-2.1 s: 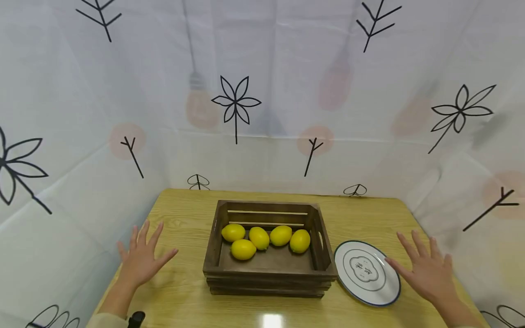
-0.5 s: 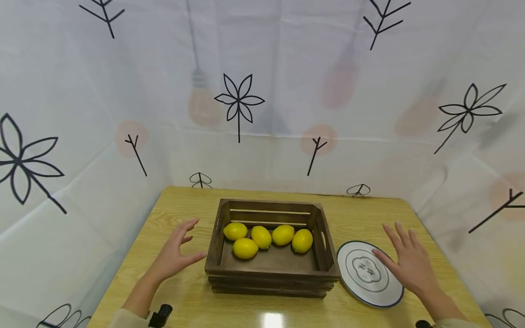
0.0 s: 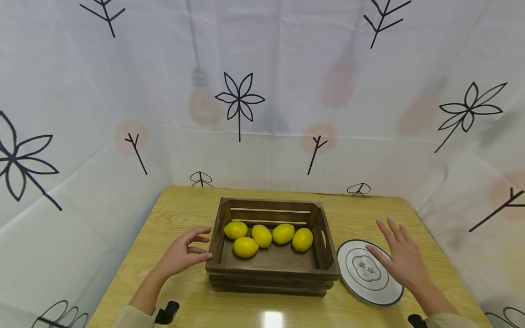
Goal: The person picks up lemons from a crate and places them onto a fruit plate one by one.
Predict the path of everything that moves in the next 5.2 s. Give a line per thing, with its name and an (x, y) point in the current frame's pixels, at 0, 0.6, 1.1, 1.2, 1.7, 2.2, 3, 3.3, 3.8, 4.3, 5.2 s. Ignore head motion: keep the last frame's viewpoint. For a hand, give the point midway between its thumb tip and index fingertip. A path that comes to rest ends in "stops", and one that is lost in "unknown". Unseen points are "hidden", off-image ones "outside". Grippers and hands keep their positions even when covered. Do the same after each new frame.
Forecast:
right hand: (381, 234) (371, 227) (362, 221) (361, 220) (356, 211) (344, 206) (330, 192) (322, 189) (307, 184) (293, 186) (269, 201)

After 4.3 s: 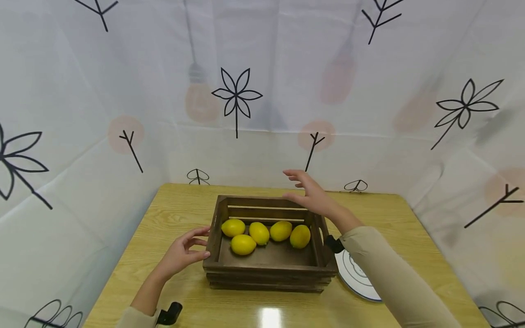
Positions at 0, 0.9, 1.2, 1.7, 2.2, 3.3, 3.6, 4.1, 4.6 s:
yellow lemon: (243, 244) (243, 244) (243, 244) (243, 244) (243, 244) (242, 248) (239, 238) (234, 230) (241, 220)
right hand: (291, 184) (267, 199) (259, 210) (252, 228) (249, 237) (249, 248) (246, 241) (243, 231) (249, 223)

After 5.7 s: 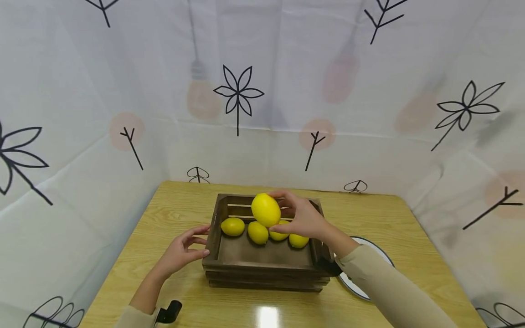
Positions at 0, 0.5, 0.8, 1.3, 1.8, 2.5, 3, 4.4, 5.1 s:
yellow lemon: (266, 210) (283, 213) (297, 217) (317, 220) (338, 219) (357, 217) (364, 217) (357, 241) (357, 244)
right hand: (276, 214) (293, 218) (306, 221) (328, 224) (349, 223) (369, 223) (374, 222) (367, 244) (367, 247)

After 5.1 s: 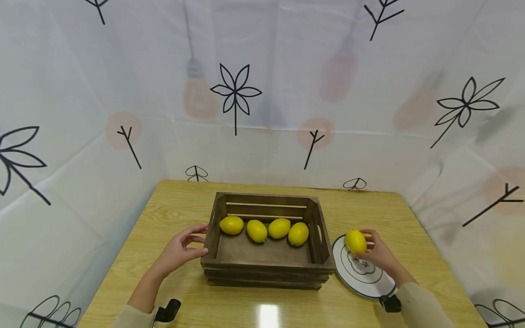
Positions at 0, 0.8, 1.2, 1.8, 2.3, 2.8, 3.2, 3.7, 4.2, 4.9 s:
right hand: (366, 245) (370, 235) (367, 225) (357, 212) (348, 203) (340, 195) (332, 191) (324, 185) (311, 180) (287, 179)

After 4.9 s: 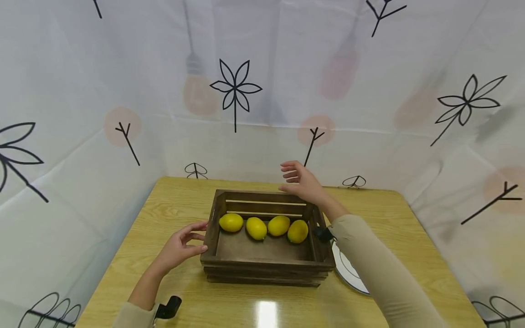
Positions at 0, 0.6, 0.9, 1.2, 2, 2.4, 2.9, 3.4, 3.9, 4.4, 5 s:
yellow lemon: (231, 222) (231, 222) (231, 222) (231, 222) (231, 222) (230, 227) (226, 247) (227, 247) (227, 235) (231, 218) (241, 208)
right hand: (287, 177) (267, 184) (258, 190) (248, 201) (239, 220) (239, 224) (235, 245) (235, 247) (236, 234) (240, 218) (250, 209)

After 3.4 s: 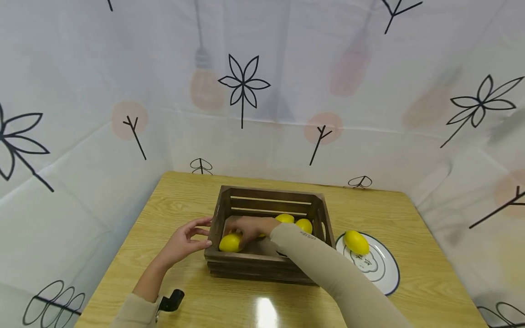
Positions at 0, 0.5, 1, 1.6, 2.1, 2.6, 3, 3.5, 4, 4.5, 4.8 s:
yellow lemon: (231, 243) (232, 232) (236, 215) (247, 206) (265, 202) (283, 199) (299, 198) (319, 205) (337, 211) (357, 217) (365, 222)
right hand: (239, 243) (241, 231) (245, 215) (256, 207) (274, 203) (293, 201) (310, 200) (330, 207) (348, 214) (369, 221) (378, 226)

